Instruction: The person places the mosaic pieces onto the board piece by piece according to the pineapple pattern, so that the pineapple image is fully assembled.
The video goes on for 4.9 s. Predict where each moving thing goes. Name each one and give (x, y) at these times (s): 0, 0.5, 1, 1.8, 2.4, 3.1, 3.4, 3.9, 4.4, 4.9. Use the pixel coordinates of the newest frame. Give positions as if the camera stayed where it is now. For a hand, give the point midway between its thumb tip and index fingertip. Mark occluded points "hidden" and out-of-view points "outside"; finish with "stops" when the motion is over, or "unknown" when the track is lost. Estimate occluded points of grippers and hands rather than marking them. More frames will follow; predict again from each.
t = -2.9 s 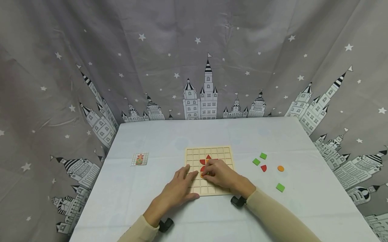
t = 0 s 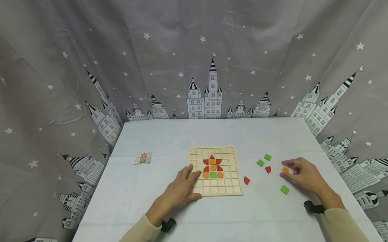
orange round mosaic piece: (286, 170) (285, 170) (284, 170) (277, 166) (263, 165) (246, 169) (239, 171) (229, 176) (221, 182) (219, 183)
right hand: (274, 169) (276, 170) (275, 170) (268, 167) (253, 166) (238, 170) (231, 172) (221, 177) (213, 183) (210, 185)

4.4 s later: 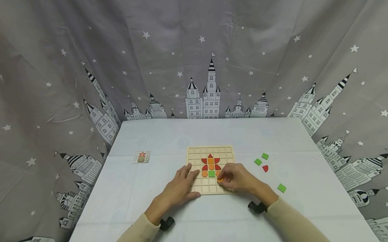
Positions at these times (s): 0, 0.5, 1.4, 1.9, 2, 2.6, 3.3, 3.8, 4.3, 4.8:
orange round mosaic piece: (220, 181) (217, 182) (212, 181) stops
right hand: (212, 181) (209, 183) (205, 183) (204, 183) (204, 183) (211, 176) (236, 161) (246, 159) (249, 163) (248, 163)

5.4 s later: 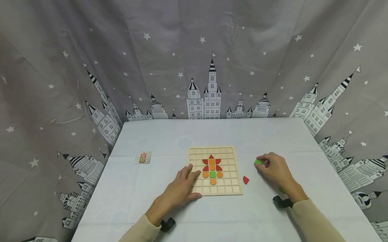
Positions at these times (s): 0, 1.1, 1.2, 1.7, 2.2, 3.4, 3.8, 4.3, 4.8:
green square mosaic piece: (258, 163) (249, 163) (248, 164) (241, 168) (235, 174) (224, 183) (221, 182) stops
right hand: (249, 163) (242, 163) (241, 164) (233, 168) (227, 174) (216, 183) (214, 184) stops

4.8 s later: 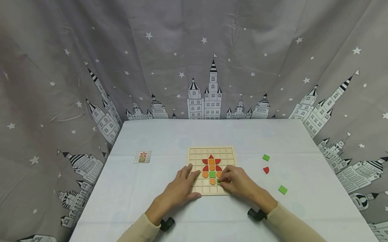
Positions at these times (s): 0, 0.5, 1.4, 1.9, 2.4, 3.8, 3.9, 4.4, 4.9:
green square mosaic piece: (266, 158) (266, 158) (266, 158) (266, 158) (266, 158) (263, 157) (263, 157) (259, 157) (252, 159)
right hand: (212, 183) (219, 176) (247, 158) (254, 157) (256, 159) (255, 158) (255, 158) (251, 157) (246, 159)

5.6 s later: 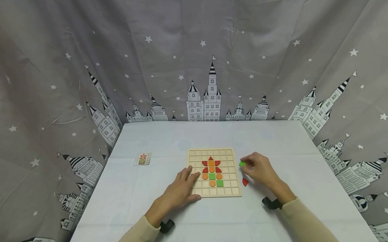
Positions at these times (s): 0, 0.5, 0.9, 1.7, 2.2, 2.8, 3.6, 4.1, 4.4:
green square mosaic piece: (243, 164) (231, 171) (219, 179) (209, 184) (207, 185) stops
right hand: (235, 164) (224, 172) (213, 179) (202, 185) (200, 186) (199, 186) (198, 185) (204, 184) (212, 181)

